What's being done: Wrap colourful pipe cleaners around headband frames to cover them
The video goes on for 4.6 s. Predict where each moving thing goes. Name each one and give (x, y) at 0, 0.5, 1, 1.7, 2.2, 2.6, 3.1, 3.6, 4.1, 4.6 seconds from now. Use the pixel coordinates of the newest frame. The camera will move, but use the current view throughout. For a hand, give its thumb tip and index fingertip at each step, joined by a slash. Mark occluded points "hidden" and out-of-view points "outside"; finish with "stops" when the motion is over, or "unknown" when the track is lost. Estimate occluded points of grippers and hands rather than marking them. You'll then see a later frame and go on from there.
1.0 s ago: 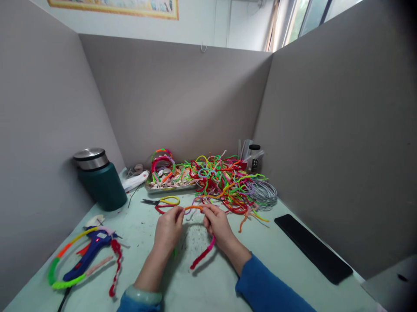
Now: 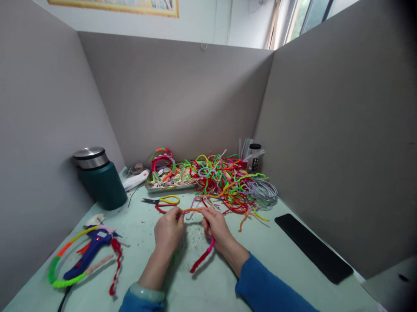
multicoloured headband with red and green ends: (194, 210) (195, 208) (195, 209) (196, 209) (205, 210) (204, 209) (197, 201) (198, 206) (191, 204) (192, 203)
left hand: (182, 214)/(183, 216) (187, 212)/(187, 216) (184, 213)/(187, 212) (183, 215)/(185, 216) (199, 218)/(199, 223) (197, 216)/(193, 221) (198, 217)/(197, 228) (189, 215)/(190, 216) (178, 212)/(179, 214) (183, 207)/(184, 213)
right hand: (202, 209)/(198, 212) (204, 207)/(201, 210) (203, 208)/(200, 213) (205, 206)/(201, 211) (196, 217)/(194, 218) (198, 218)/(197, 224) (199, 218)/(197, 224) (204, 209)/(201, 202) (208, 202)/(202, 209) (206, 205)/(206, 214)

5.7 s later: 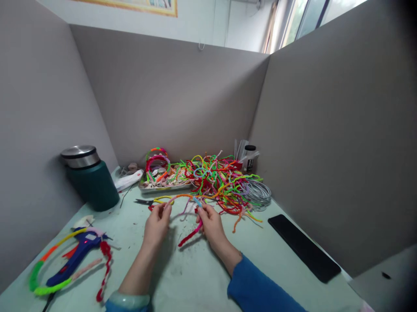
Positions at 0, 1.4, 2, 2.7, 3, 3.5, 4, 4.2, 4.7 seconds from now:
multicoloured headband with red and green ends: (188, 196) (186, 179) (169, 216) (168, 215) (170, 215) (171, 215) (168, 215) (165, 217) (161, 220)
left hand: (173, 205)/(172, 205) (181, 212)/(179, 201) (195, 220)/(195, 212) (197, 218)/(193, 218) (196, 219)/(193, 212) (193, 219)/(193, 215) (193, 220)/(193, 220) (192, 220)/(190, 224) (193, 227)/(192, 233)
right hand: (200, 208)/(197, 211) (188, 221)/(189, 224) (196, 210)/(194, 214) (195, 213)/(194, 214) (195, 213)/(194, 215) (196, 218)/(195, 222) (196, 213)/(195, 214) (231, 200)/(228, 203) (259, 226)/(257, 229)

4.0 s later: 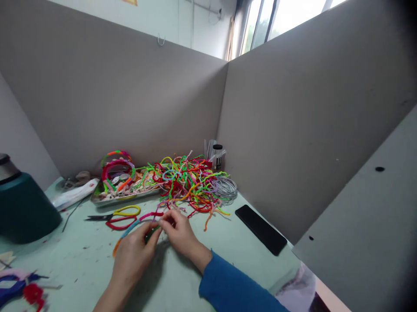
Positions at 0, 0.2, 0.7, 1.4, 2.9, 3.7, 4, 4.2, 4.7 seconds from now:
multicoloured headband with red and green ends: (128, 231) (125, 232) (119, 237) (120, 236) (89, 230) (105, 241) stops
large red and yellow scissors: (201, 205) (201, 205) (201, 205) hidden hidden hidden hidden (200, 198) (207, 193)
tangled pile of colourful pipe cleaners: (186, 180) (186, 180) (186, 180) (186, 180) (186, 180) (181, 178) (183, 176) (188, 173) (190, 171)
left hand: (159, 229)/(160, 229) (158, 229)/(157, 234) (160, 237)/(160, 243) (159, 237)/(158, 247) (121, 221)/(124, 222) (150, 229)/(153, 235) stops
right hand: (163, 221)/(161, 222) (199, 201)/(197, 203) (226, 220)/(226, 224) (193, 214)/(193, 212) (184, 205)/(184, 208) (190, 205)/(189, 204) (192, 197)/(191, 194) (202, 188)/(202, 186) (210, 185)/(209, 185)

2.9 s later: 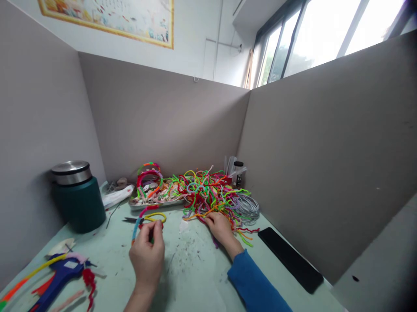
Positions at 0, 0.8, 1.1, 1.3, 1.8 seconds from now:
multicoloured headband with red and green ends: (136, 227) (143, 240) stops
large red and yellow scissors: hidden hidden hidden (221, 213) (229, 208)
tangled pile of colourful pipe cleaners: (208, 192) (205, 191) (208, 189) (213, 187) (214, 184)
left hand: (159, 224)/(160, 225) (178, 236)/(180, 242) stops
right hand: (207, 217)/(206, 221) (212, 219)/(211, 218) (215, 210)/(214, 208) (225, 203)/(224, 201) (232, 200)/(231, 200)

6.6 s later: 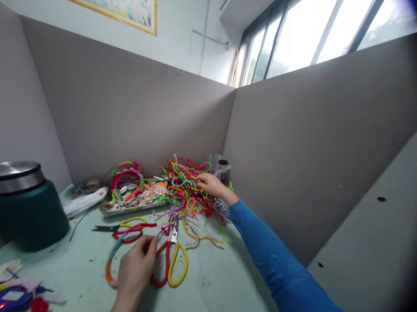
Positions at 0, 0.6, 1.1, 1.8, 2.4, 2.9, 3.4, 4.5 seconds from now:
pink pipe cleaner: hidden hidden (215, 189) (162, 231) (156, 234) (156, 234) (164, 232) (151, 247)
left hand: (157, 238)/(157, 242) (157, 245)/(157, 250) (161, 248)/(158, 253) (156, 231)/(157, 224) (133, 230)/(136, 225) (155, 234)/(156, 226) (156, 232)/(151, 232) (150, 229)/(149, 239)
right hand: (199, 184)/(194, 182) (202, 212)/(202, 213) (219, 194)/(217, 194) (166, 235)/(166, 237) (201, 228)/(198, 230) (161, 231)/(157, 239) (170, 227)/(170, 233) (158, 251)/(158, 254)

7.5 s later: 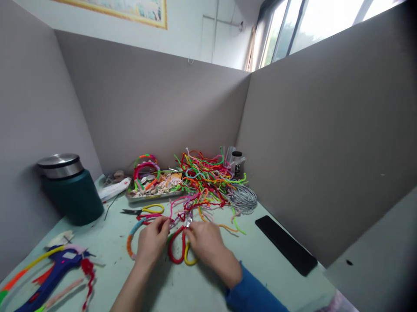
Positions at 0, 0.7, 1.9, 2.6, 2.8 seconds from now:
large red and yellow scissors: (184, 238) (204, 250) (198, 250) (186, 229) (193, 228)
pink pipe cleaner: (174, 207) (172, 208) (166, 200) (175, 206) (162, 201)
left hand: (170, 220)/(170, 224) (169, 220)/(170, 225) (164, 212)/(165, 218) (170, 215)/(171, 222) (159, 211)/(161, 216)
right hand: (187, 231)/(191, 233) (216, 256)/(207, 242) (195, 258)/(194, 241) (181, 243)/(181, 231) (189, 243)/(190, 225)

